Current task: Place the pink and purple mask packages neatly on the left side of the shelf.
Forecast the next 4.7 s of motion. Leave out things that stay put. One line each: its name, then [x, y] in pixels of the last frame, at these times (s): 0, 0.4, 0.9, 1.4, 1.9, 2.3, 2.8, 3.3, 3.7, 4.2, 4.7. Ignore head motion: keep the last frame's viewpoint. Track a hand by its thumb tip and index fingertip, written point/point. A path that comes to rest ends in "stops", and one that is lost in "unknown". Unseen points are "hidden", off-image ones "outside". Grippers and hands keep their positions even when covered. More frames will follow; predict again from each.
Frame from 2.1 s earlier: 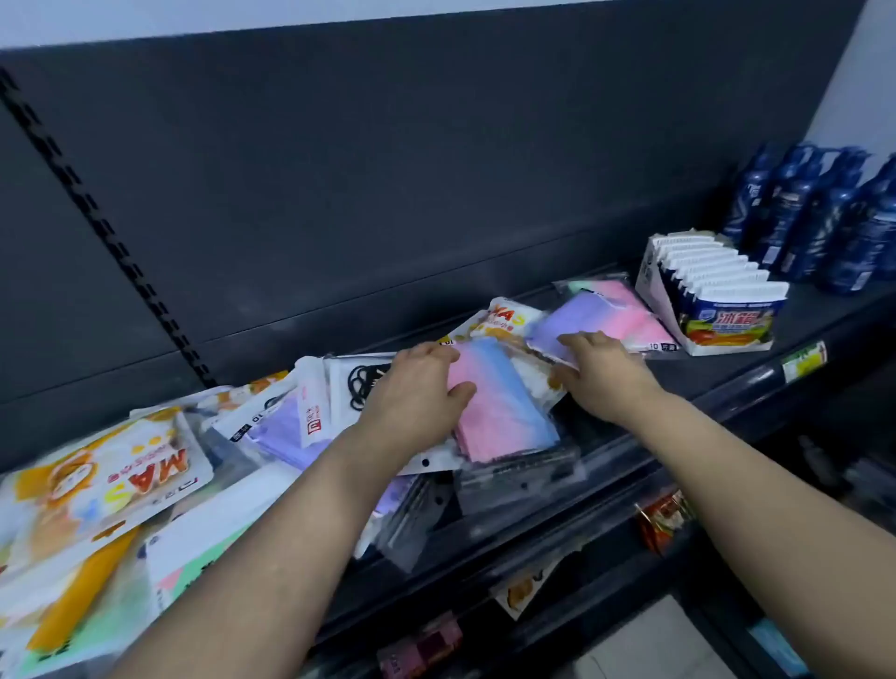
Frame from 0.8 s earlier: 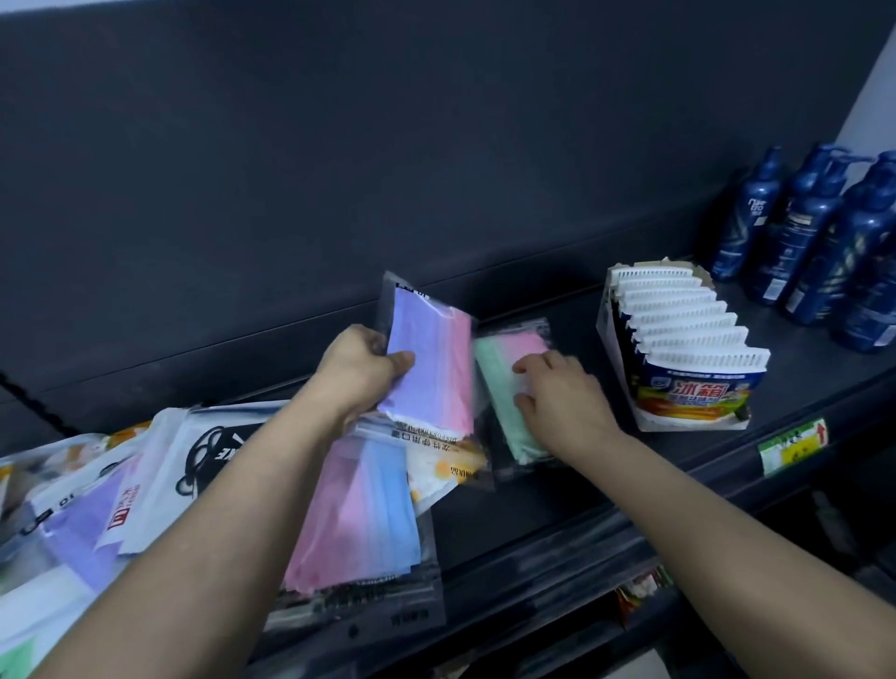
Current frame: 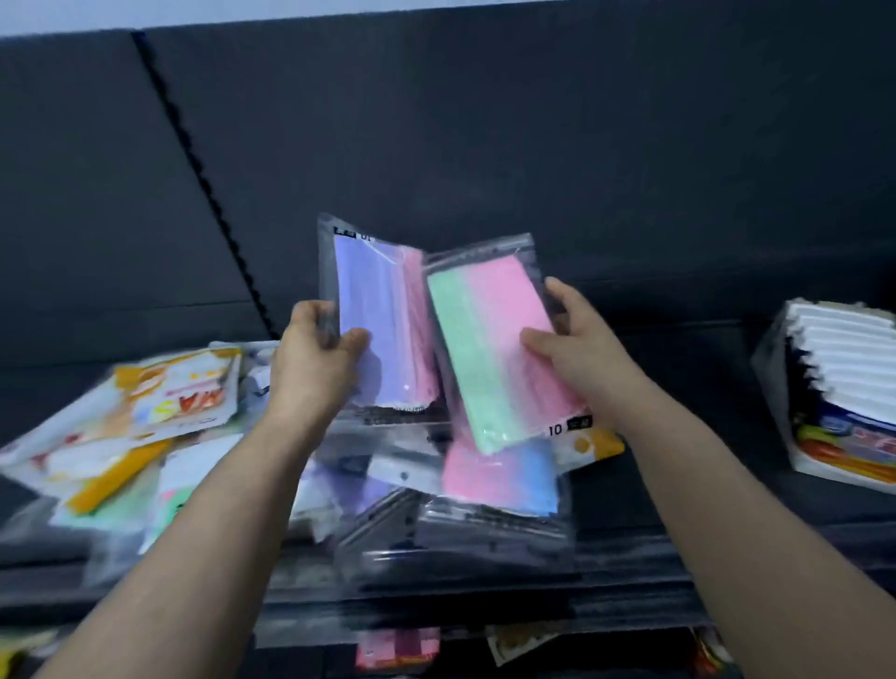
purple-pink mask package: [381, 325] outside outside outside outside hidden hidden hidden hidden hidden hidden
green-pink mask package: [501, 350] [90, 449] outside outside outside outside outside stops
pink-blue mask package: [501, 476] [501, 476] [501, 476] [501, 476] [501, 476] [501, 476] [501, 476] [501, 476] [501, 476] [487, 421] [465, 388]
left hand: [362, 327]/[344, 316] outside outside outside outside outside outside [107, 463]/[148, 445] [281, 421]/[307, 412] [378, 358]/[398, 354] [331, 342]/[345, 325]
right hand: [525, 332]/[539, 275] [76, 437]/[54, 371] outside outside outside outside outside [192, 552]/[227, 490] [389, 514]/[418, 462] [474, 425]/[533, 417] [468, 371]/[511, 332]

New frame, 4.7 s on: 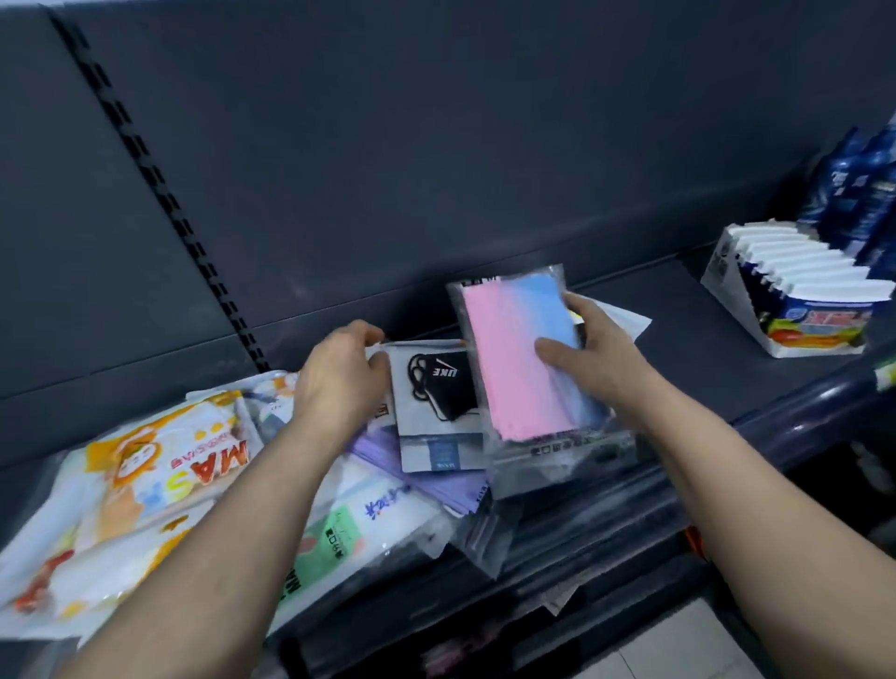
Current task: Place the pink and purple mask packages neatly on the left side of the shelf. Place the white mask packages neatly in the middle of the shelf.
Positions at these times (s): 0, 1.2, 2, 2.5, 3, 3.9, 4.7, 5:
pink-blue mask package: [529, 358] [394, 403] outside outside outside outside stops
purple-pink mask package: [420, 469] [237, 447] outside outside outside outside stops
white mask package with blue lettering: [350, 529] [350, 529] [350, 529] [350, 529] [350, 529] [350, 529] [326, 501] [336, 485]
left hand: [376, 348]/[378, 329] [122, 487]/[144, 480] outside outside outside outside [212, 478]/[243, 451] [257, 469]/[256, 443]
right hand: [534, 340]/[553, 296] [443, 385]/[402, 329] outside outside outside outside [305, 523]/[407, 472] [307, 516]/[384, 470]

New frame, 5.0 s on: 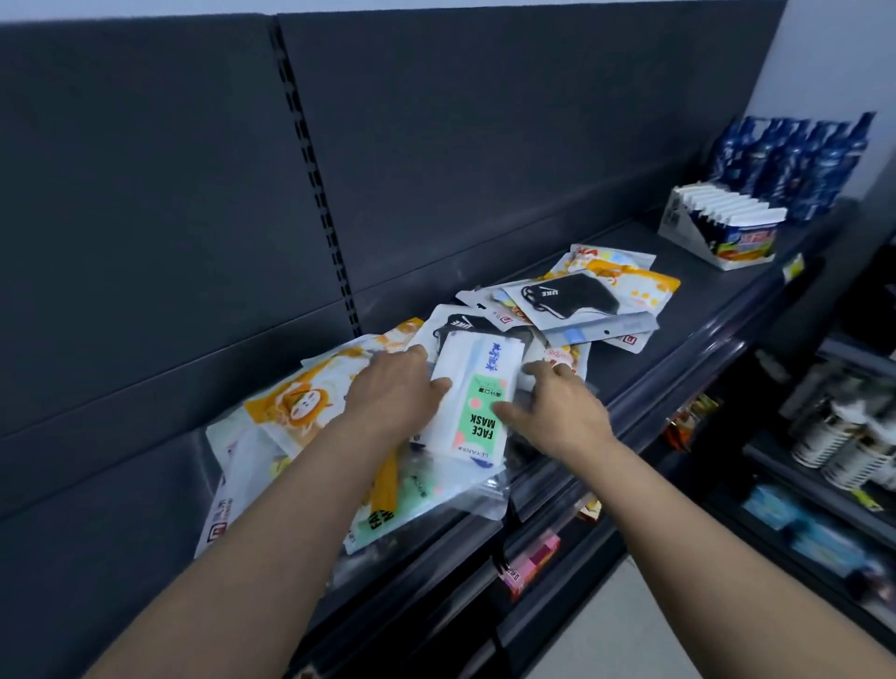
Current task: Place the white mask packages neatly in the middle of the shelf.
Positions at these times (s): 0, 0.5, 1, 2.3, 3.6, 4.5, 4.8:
white mask package with blue lettering: [473, 398] [519, 380] [397, 339] [372, 373] [251, 462] [42, 563] [42, 563]
cream-white mask package: hidden hidden [521, 411] [518, 352] [430, 372] [69, 580] outside
black mask package: [476, 328] [477, 335] [478, 343] [597, 297] stops
left hand: [445, 373]/[421, 364] [523, 371]/[454, 312] [389, 317]/[346, 299] [366, 354]/[317, 339] [223, 473]/[170, 461] outside outside
right hand: [490, 400]/[527, 365] [547, 380]/[552, 346] [536, 343]/[502, 326] [521, 356]/[512, 335] [461, 350]/[445, 306] [100, 534]/[111, 463] outside/[21, 592]

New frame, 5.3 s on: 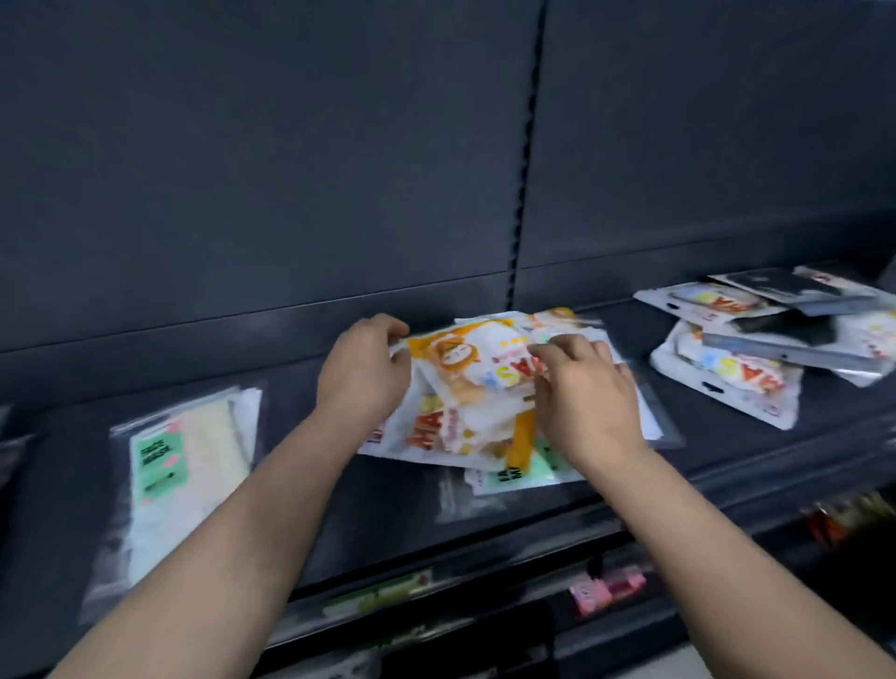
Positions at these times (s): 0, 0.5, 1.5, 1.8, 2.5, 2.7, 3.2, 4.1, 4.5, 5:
pinkish-white mask package: [623, 385] [593, 384] [656, 304] [646, 323] [570, 351] [578, 348] [450, 372] [175, 484] [178, 472] [178, 472]
pastel-white mask package: [404, 363] [404, 363] [404, 363] [433, 358] [419, 350] [418, 346] [278, 433] [194, 564] hidden hidden
white mask package with green label: [525, 473] [525, 473] [525, 473] [525, 473] [525, 473] [525, 473] [525, 473] [525, 473] [525, 473] [535, 422]
yellow cartoon mask package: [476, 361] [497, 370] [520, 361] [554, 350] [624, 328] stops
yellow cartoon mask package: [448, 431] [448, 431] [650, 400] [668, 393] stops
left hand: [400, 345]/[404, 322] [536, 396]/[489, 344] [580, 373]/[552, 366] [500, 383]/[486, 357] [443, 369]/[436, 357] [433, 358]/[421, 365] [208, 465]/[197, 432] [65, 460]/[93, 427] [365, 395]/[372, 379] [498, 427]/[444, 412]
right hand: [543, 379]/[532, 344] [614, 391]/[639, 371] [691, 303]/[695, 281] [682, 318]/[679, 291] [597, 344]/[597, 321] [605, 341]/[603, 314] [485, 362]/[475, 333] [225, 464]/[209, 432] [490, 431]/[453, 409] [573, 416]/[561, 384]

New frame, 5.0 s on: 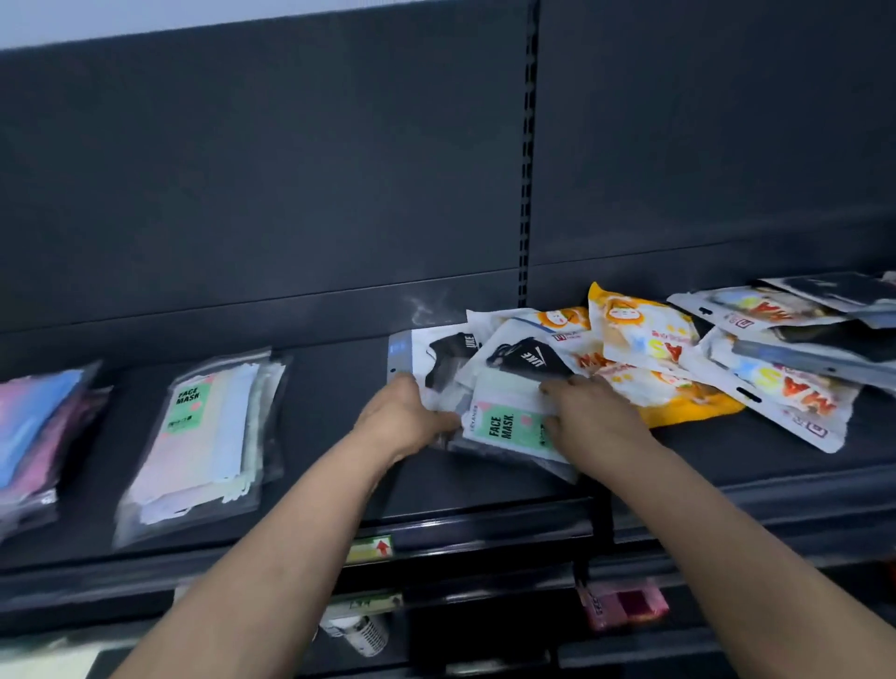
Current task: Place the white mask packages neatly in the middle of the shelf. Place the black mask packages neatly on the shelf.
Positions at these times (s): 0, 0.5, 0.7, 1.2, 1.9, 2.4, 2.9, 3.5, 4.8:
white mask package with green label: [515, 417] [444, 390] [332, 411] [230, 442] [198, 441] stops
black mask package: [529, 360] [529, 360] [529, 360] [529, 360] [544, 387] [584, 377] [341, 336] [357, 354] [452, 372]
black mask package: [441, 361] [441, 361] [441, 361] [441, 361] [441, 361] [441, 361] [459, 378] [440, 406] outside
left hand: [467, 416]/[425, 399] [399, 369]/[396, 373] [297, 401]/[280, 373] [222, 396]/[227, 360] [521, 374]/[488, 357] [555, 353]/[528, 357] [296, 339]/[284, 344] [304, 341]/[301, 341] [424, 401]/[403, 378]
right hand: [548, 413]/[545, 381] [451, 350]/[470, 368] [421, 367]/[418, 372] [442, 403]/[431, 375] [567, 382]/[570, 350] [634, 365]/[611, 334] [485, 401]/[443, 393] [445, 424]/[434, 384] [505, 399]/[479, 374]

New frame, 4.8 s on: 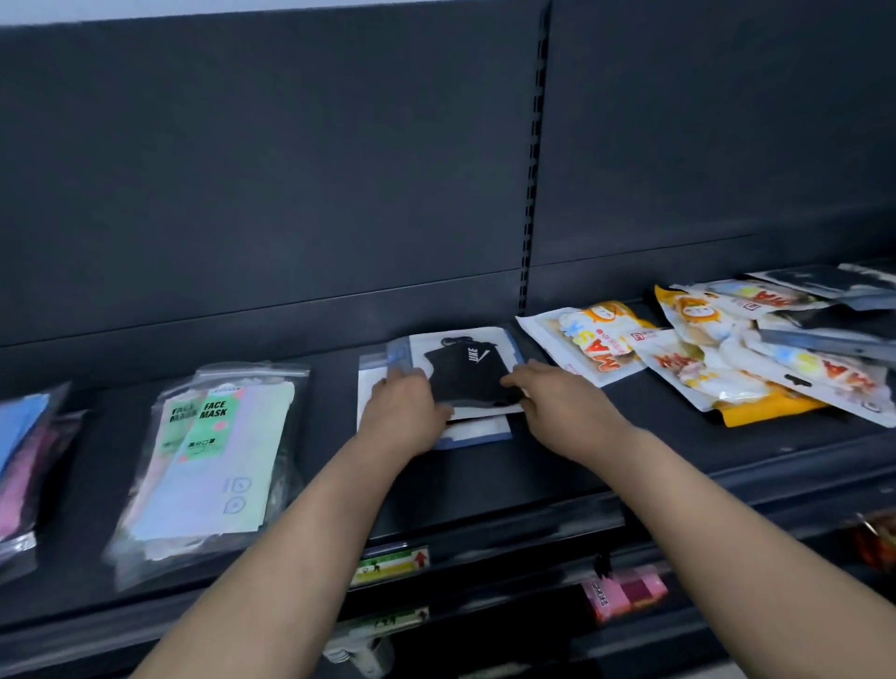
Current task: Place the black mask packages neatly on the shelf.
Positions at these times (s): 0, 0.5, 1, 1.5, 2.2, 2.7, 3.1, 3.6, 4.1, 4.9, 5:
black mask package: [826, 283] [826, 283] [849, 284] [839, 283] [780, 314] [804, 360] [751, 317] [778, 275] [566, 324] [441, 442] [441, 442]
black mask package: [840, 325] [840, 325] [840, 325] [840, 325] [840, 325] [840, 325] [827, 344] [886, 280] [679, 263] [437, 378] [448, 377]
yellow cartoon mask package: [749, 295] [749, 295] [749, 295] [749, 295] [749, 295] [749, 295] [749, 295] [831, 223] [842, 231] [754, 245] [754, 245]
left hand: [447, 405]/[421, 383] [685, 347]/[669, 335] [879, 299]/[875, 292] [833, 276]/[844, 277] [794, 317]/[790, 318] [824, 327]/[777, 324] [731, 290]/[702, 285] [743, 260]/[717, 250] [517, 317]/[476, 300] [403, 339]/[400, 322] [435, 338]/[433, 325]
right hand: [532, 398]/[501, 375] [766, 356]/[731, 331] outside outside [866, 323]/[843, 300] outside/[864, 339] [892, 333]/outside outside [752, 269]/[759, 221] [471, 380]/[474, 350] [483, 367]/[478, 345]

